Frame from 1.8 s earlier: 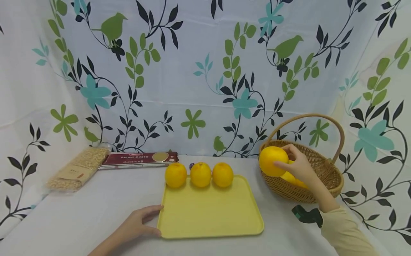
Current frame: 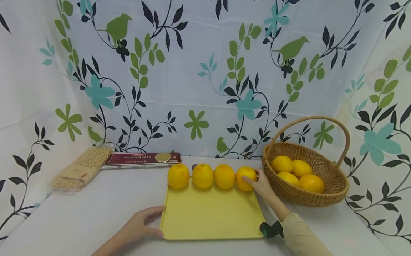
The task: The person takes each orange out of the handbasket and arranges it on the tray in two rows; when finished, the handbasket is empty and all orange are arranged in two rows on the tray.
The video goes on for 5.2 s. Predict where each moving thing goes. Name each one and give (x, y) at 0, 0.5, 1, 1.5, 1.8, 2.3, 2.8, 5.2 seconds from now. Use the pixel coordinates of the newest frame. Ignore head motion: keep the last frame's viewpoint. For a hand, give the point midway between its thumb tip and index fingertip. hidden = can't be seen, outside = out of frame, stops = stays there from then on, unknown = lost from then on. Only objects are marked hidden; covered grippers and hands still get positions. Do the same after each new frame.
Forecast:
right hand: (244, 172) (243, 174) (242, 174) (243, 175) (245, 175) (254, 177) (275, 157) unknown

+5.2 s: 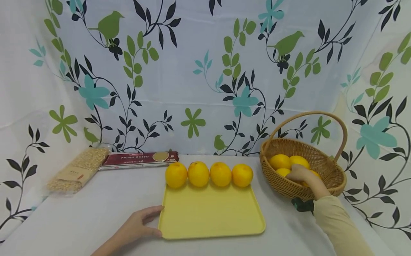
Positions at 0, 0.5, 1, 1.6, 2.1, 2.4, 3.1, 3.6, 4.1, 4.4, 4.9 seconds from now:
orange: hidden (284, 168) (285, 163) (285, 158) (266, 162) (247, 167) (209, 184) (184, 200) (176, 211) (175, 214) (171, 218)

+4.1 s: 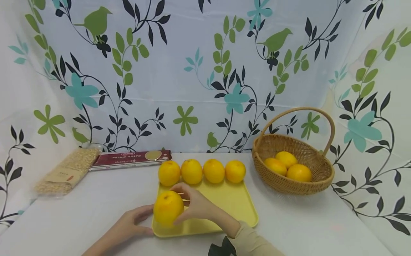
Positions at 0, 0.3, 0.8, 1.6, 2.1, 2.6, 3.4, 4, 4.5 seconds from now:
orange: (169, 209) (168, 213) (164, 217) stops
right hand: (169, 204) (167, 207) (163, 212) (162, 209) (163, 208) (184, 181) (268, 130) (268, 138) (269, 144)

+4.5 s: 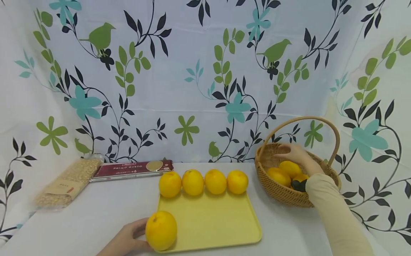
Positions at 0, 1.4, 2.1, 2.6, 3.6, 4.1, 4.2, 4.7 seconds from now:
orange: (278, 178) (279, 160) (279, 157) (267, 164) (206, 206) (198, 223) (198, 225) (196, 226)
right hand: (272, 152) (273, 155) (274, 152) (261, 158) (203, 200) (196, 216) (195, 217) (193, 219)

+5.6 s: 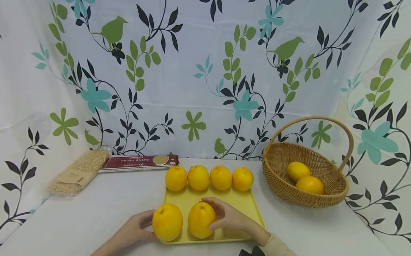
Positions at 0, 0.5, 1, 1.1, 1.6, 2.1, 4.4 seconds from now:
right hand: (201, 210) (205, 205) (218, 187) (224, 182) (268, 147) (282, 139) unknown

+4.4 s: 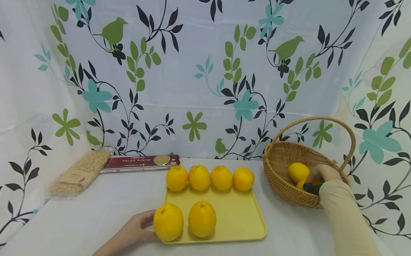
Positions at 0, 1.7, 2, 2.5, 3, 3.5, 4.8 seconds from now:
orange: hidden (312, 170) (302, 164) (282, 166) (255, 190) (233, 216) (233, 220)

